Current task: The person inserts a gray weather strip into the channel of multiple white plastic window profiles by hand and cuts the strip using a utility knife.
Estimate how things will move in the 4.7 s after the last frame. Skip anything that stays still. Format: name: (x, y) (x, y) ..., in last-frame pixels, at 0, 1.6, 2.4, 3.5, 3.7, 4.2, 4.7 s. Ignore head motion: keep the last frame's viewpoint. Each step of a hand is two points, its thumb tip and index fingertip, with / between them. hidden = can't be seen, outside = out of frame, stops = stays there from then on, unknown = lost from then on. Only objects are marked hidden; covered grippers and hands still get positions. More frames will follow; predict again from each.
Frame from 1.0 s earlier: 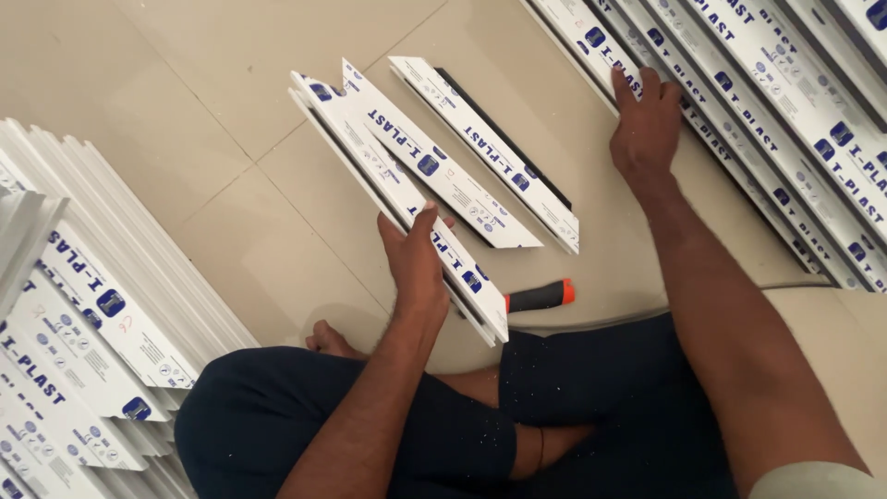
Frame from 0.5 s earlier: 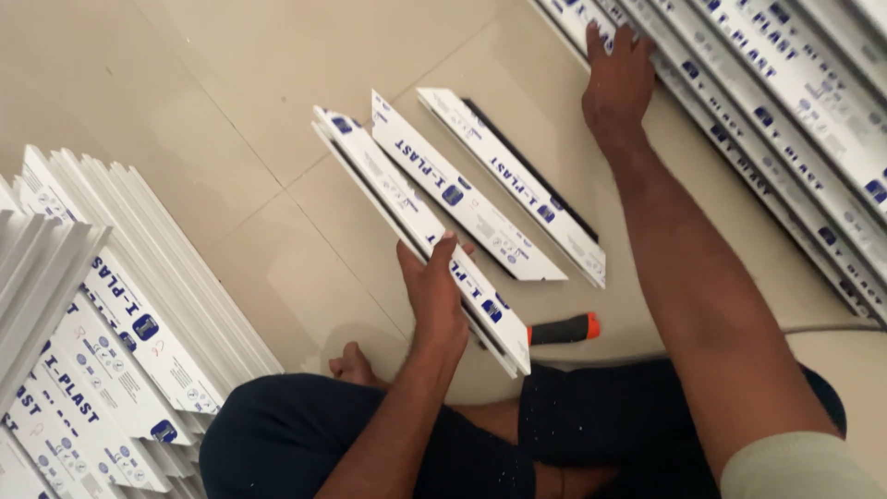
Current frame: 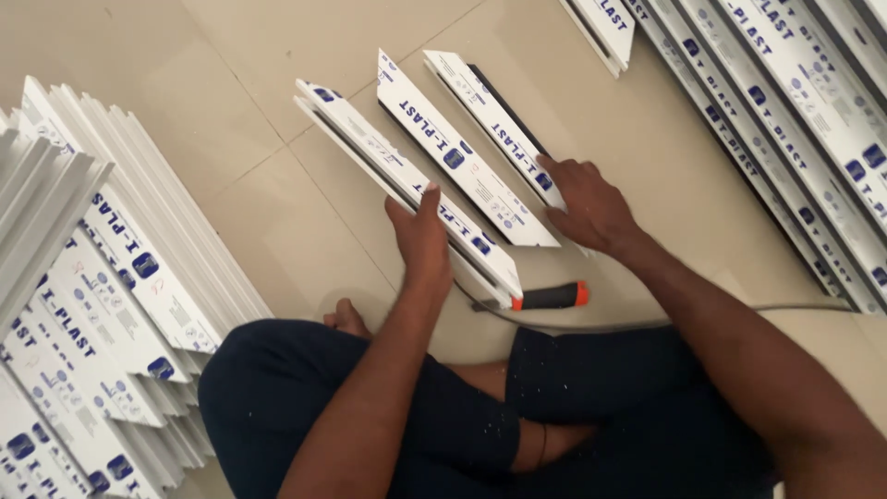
white mitered plastic window profile: (409, 194) (377, 183) stops
white mitered plastic window profile: (516, 147) hidden (522, 38) outside outside hidden hidden
left hand: (433, 190)/(408, 187) (430, 121)/(387, 99) (490, 124)/(448, 105) (475, 121)/(463, 92) (476, 115)/(465, 88) (448, 114)/(431, 88) (481, 159)/(461, 155)
right hand: (551, 210)/(547, 160) outside (546, 132)/(559, 76) (582, 4)/outside (577, 12)/outside (570, 69)/(607, 29) (497, 193)/(496, 144)

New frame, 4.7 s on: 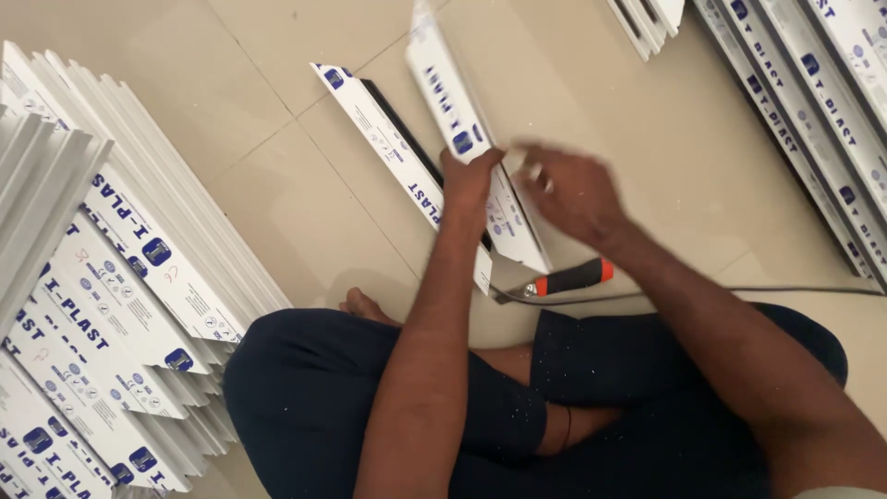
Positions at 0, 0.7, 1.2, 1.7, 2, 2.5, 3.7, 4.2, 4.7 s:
white mitered plastic window profile: (405, 169) (405, 169) (405, 169) (405, 169) (439, 162) (494, 152) hidden outside hidden
left hand: (502, 148)/(477, 142) (480, 102)/(431, 51) (487, 102)/(457, 65) (445, 98)/(415, 66) (356, 85)/(315, 66) (498, 139)/(456, 116) (498, 120)/(473, 65) (502, 120)/(485, 71) (505, 121)/(491, 77)

